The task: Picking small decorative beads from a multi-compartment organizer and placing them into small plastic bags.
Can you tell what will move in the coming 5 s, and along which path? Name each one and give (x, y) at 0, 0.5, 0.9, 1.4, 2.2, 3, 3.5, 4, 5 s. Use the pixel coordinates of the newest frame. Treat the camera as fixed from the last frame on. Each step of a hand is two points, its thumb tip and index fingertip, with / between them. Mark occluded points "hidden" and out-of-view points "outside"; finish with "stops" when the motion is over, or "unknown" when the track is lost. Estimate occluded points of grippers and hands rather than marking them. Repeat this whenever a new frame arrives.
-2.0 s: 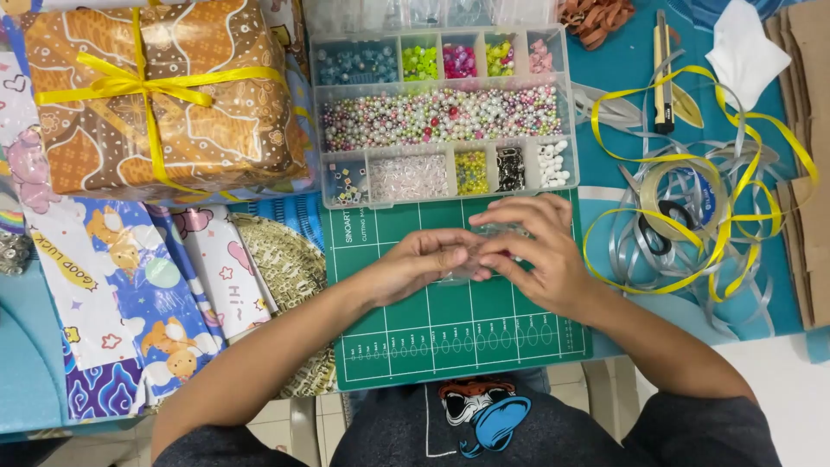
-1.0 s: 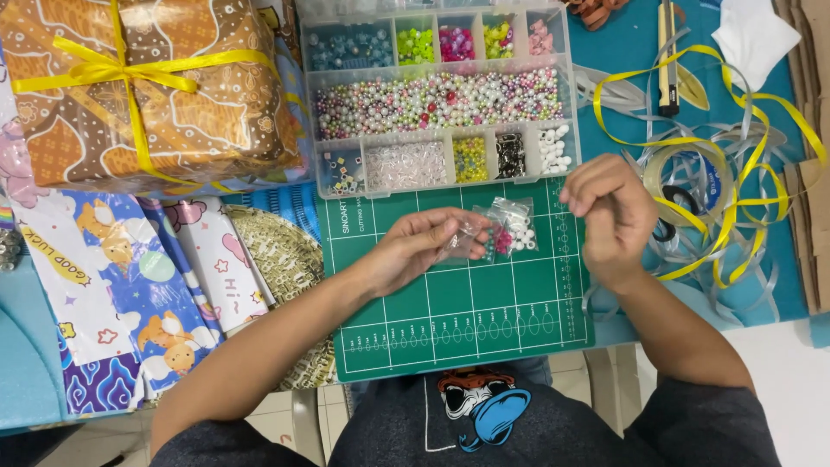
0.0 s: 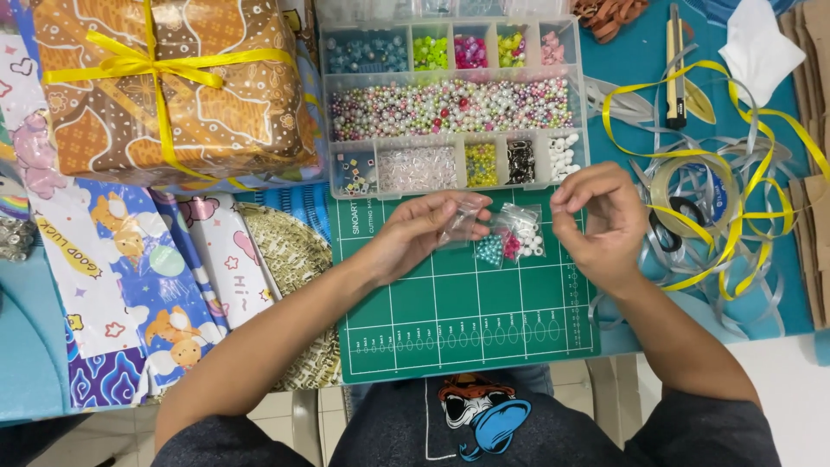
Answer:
right hand: (554, 201)/(572, 211) (545, 202)/(561, 219) (547, 200)/(559, 221) (577, 85)/(560, 75) (532, 58)/(499, 43) (513, 86)/(505, 60) (503, 65)/(504, 66) (506, 46)/(506, 60) (515, 80)/(506, 58)

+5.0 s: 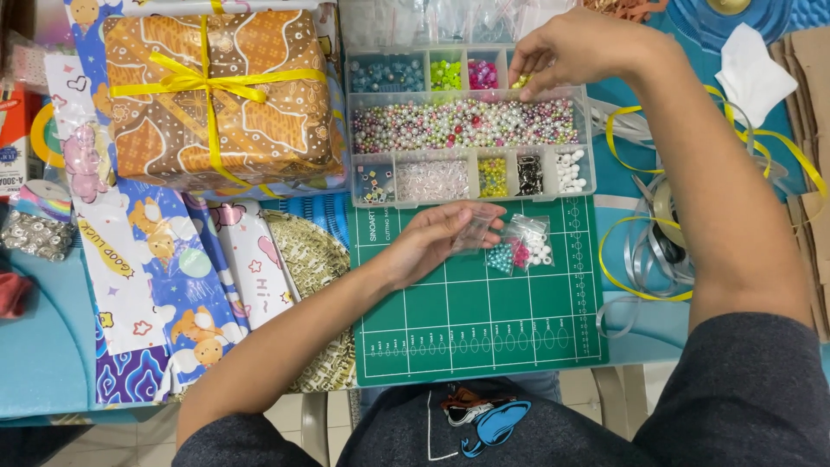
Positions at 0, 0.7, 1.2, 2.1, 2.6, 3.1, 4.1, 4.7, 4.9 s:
pinch of yellow beads: (521, 82) (522, 77) (516, 126) (498, 215) (468, 247) stops
right hand: (526, 101)/(517, 81) (525, 83)/(518, 80) (515, 133)/(508, 121) (506, 213)/(496, 203) (501, 218)/(498, 209) (502, 218)/(495, 194) (489, 218)/(489, 194) (501, 213)/(488, 190) (520, 192)/(508, 181)

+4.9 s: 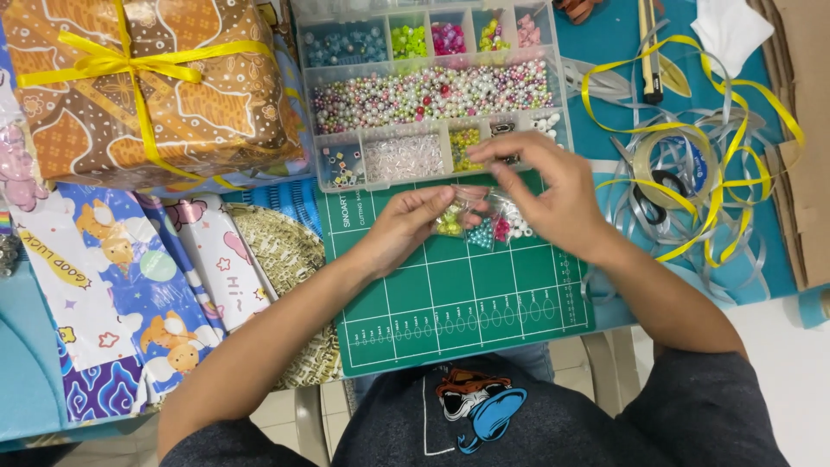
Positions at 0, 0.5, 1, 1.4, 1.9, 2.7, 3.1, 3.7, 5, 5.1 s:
small clear zip bag for yellow beads: (454, 215) (458, 216) (457, 215) (457, 215) (457, 214) (464, 220) (460, 216) (466, 203) (472, 210) (472, 211)
pinch of yellow beads: hidden hidden (485, 48) (488, 39) (477, 182) (470, 214) hidden hidden hidden hidden
left hand: (453, 189)/(480, 191) (454, 196)/(482, 202) (454, 195)/(482, 198) (454, 195)/(480, 201) (456, 197)/(479, 193) (466, 204)/(485, 196) (455, 196)/(477, 188) (475, 222)/(483, 195) (466, 207)/(474, 196) (466, 205)/(474, 191)
right hand: (493, 166)/(480, 154) (485, 31)/(487, 48) (487, 56)/(487, 49) (494, 47)/(495, 37) (477, 187)/(472, 175) (487, 203)/(481, 182) (476, 204)/(472, 196) (482, 192)/(483, 189) (483, 203)/(480, 192) (482, 203)/(480, 194)

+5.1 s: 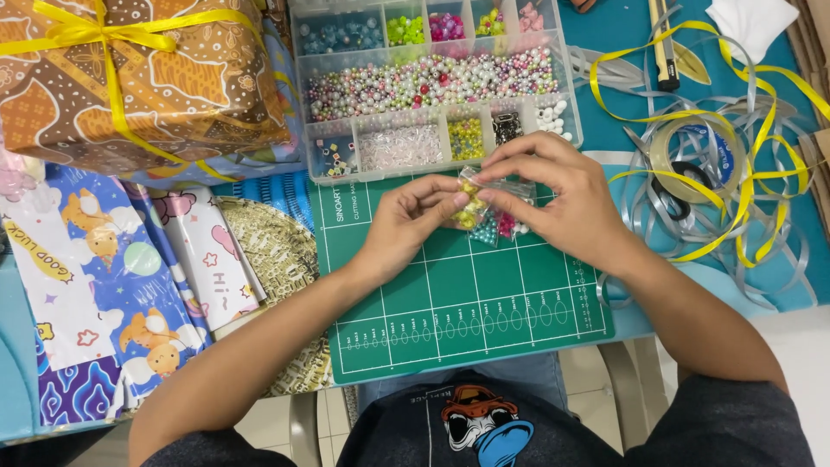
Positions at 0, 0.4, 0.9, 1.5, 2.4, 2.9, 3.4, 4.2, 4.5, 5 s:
small clear zip bag for yellow beads: (471, 201) (474, 200) (469, 213) (474, 219) (488, 208) (490, 216) (521, 218) (513, 218) stops
left hand: (465, 196)/(474, 182) (477, 220)/(478, 189) (464, 198)/(472, 193) (473, 209)/(474, 187) (485, 226)/(492, 216) (492, 243)/(496, 224) (449, 195)/(469, 191) (454, 200)/(469, 198) (453, 196)/(471, 195) (452, 194)/(465, 190)
right hand: (481, 190)/(478, 179) (484, 184)/(481, 177) (481, 191)/(478, 187) (483, 202)/(480, 173) (494, 188)/(488, 166) (497, 204)/(491, 166) (516, 197)/(512, 163) outside outside outside

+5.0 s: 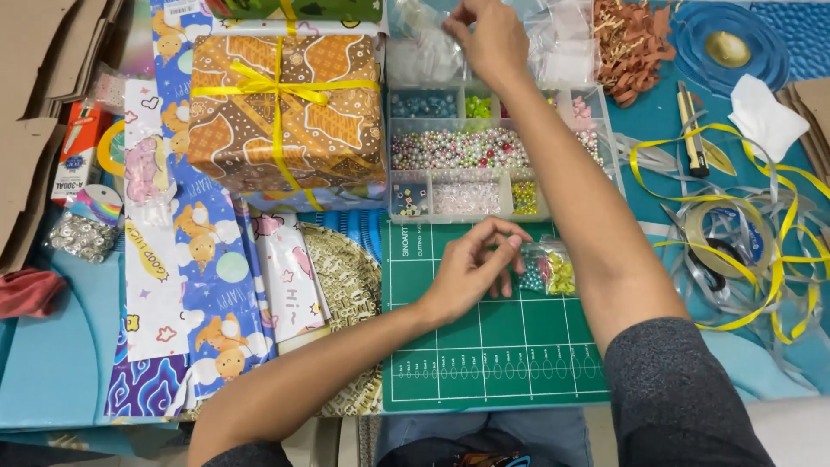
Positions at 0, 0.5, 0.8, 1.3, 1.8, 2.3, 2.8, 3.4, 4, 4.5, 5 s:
small clear zip bag for cord loop: (441, 29) (522, 149) (526, 243) (522, 274) (514, 269) (522, 285) (509, 262) (499, 265) (509, 265) (509, 275) (516, 274)
black cord loop strap: hidden hidden hidden hidden hidden hidden hidden (569, 188) (553, 222) (523, 256) (520, 266)
left hand: (518, 243)/(528, 242) (522, 236)/(473, 174) (561, 288)/(562, 221) (535, 299)/(532, 252) (530, 294)/(527, 247) (529, 301)/(537, 262) (519, 282)/(519, 237) (508, 270)/(511, 234) (519, 286)/(520, 246) (521, 297)/(520, 258) (523, 298)/(523, 252)
right hand: (445, 21)/(452, 29) (532, 150)/(520, 145) (532, 254)/(512, 243) (520, 274)/(502, 267) (522, 294)/(495, 290) (508, 327)/(514, 279) (562, 243)/(556, 224) (608, 199)/(575, 189) (693, 255)/(554, 235) (639, 300)/(525, 267) (609, 311)/(533, 259)

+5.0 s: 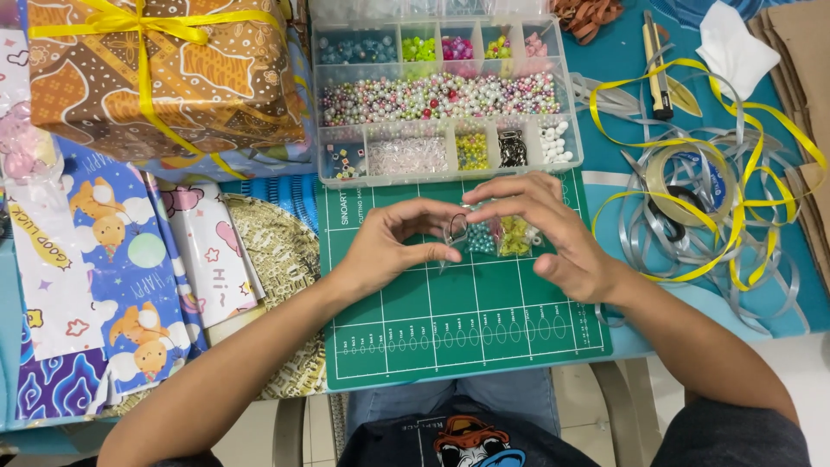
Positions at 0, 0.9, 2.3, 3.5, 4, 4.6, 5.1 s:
small clear zip bag for cord loop: (453, 236) (463, 238) (486, 209) (461, 213) stops
left hand: (465, 262)/(465, 211) (466, 249)/(477, 225) (452, 232)/(460, 216) (481, 276)/(493, 241) (477, 283)/(488, 266) (465, 279)/(482, 261) (463, 278)/(475, 263)
right hand: (545, 272)/(471, 218) (470, 244)/(467, 238) (512, 195)/(513, 157) (539, 236)/(524, 176) (541, 185)/(536, 194) outside outside

